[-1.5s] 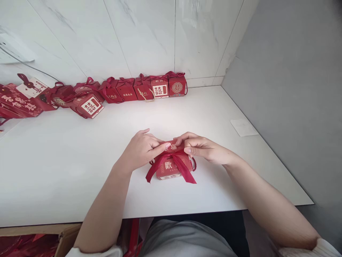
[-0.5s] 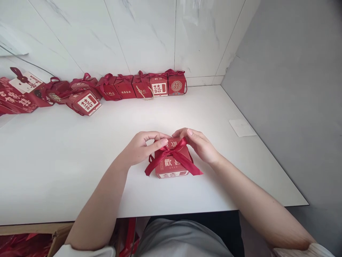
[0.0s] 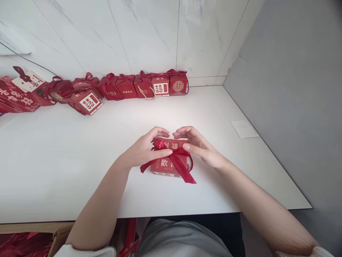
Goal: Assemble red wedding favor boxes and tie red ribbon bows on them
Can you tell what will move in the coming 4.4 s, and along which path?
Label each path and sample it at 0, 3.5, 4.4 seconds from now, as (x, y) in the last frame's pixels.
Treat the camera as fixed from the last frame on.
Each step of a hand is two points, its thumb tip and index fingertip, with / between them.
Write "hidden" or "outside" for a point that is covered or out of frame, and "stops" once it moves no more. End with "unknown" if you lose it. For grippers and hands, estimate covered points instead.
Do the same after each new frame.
red favor box with white double-happiness label and bow: (170, 158) (178, 122) (170, 128)
right hand: (183, 145)/(178, 135) outside (196, 113)/(188, 106)

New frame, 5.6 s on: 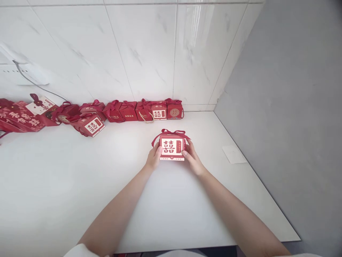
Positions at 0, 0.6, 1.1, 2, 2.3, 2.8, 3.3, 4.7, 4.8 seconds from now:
red favor box with white double-happiness label and bow: (172, 146) (178, 142) (177, 141) (173, 141) (174, 143) (172, 143) (172, 143) (176, 141) (177, 140)

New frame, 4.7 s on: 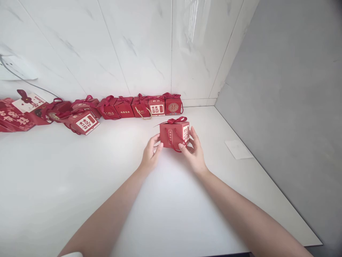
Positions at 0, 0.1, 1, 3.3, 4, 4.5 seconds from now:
red favor box with white double-happiness label and bow: (174, 134) (175, 134) (170, 139) hidden (165, 137) (169, 139)
left hand: (162, 144)/(160, 132) (164, 147)/(162, 132) (159, 142)/(163, 137) (158, 142)/(168, 146) (158, 145)/(160, 133) (155, 142)/(159, 136)
right hand: (179, 145)/(190, 127) (178, 146)/(189, 128) (179, 146)/(181, 130) unknown

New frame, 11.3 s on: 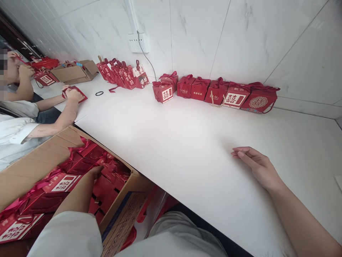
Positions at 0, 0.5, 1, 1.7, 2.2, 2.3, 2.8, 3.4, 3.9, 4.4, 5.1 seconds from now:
red favor box with round gold emblem and bow: (260, 99) (260, 99) (260, 99) (260, 99) (260, 99) (262, 91) (263, 146) (244, 155) (248, 155) (252, 160) (253, 150)
right hand: (239, 152)/(234, 151) (238, 150)/(232, 150) (238, 147)/(231, 147) (266, 111)/(271, 105) (266, 99)/(263, 99) (261, 100)/(258, 100) (278, 133)/(265, 125) (294, 147)/(267, 141) (273, 155)/(262, 143) (273, 169)/(269, 173) (271, 175)/(259, 165)

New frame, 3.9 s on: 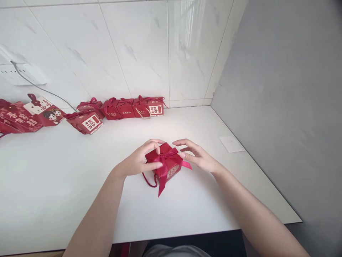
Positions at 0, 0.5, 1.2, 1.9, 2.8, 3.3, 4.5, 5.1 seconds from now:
red favor box with round gold emblem and bow: (165, 163) (168, 167) (165, 158) (176, 169) stops
left hand: (161, 164)/(159, 158) (164, 154)/(166, 155) (157, 143)/(159, 145) (166, 154)/(171, 157) (174, 160)/(174, 161) (172, 163)/(171, 154) (164, 153)/(153, 157) (169, 152)/(167, 153)
right hand: (180, 154)/(174, 147) (180, 167)/(181, 170) (178, 174)/(167, 172) (191, 140)/(179, 135) (181, 199)/(177, 209) (193, 145)/(190, 145) (185, 158)/(193, 167) (184, 160)/(190, 167)

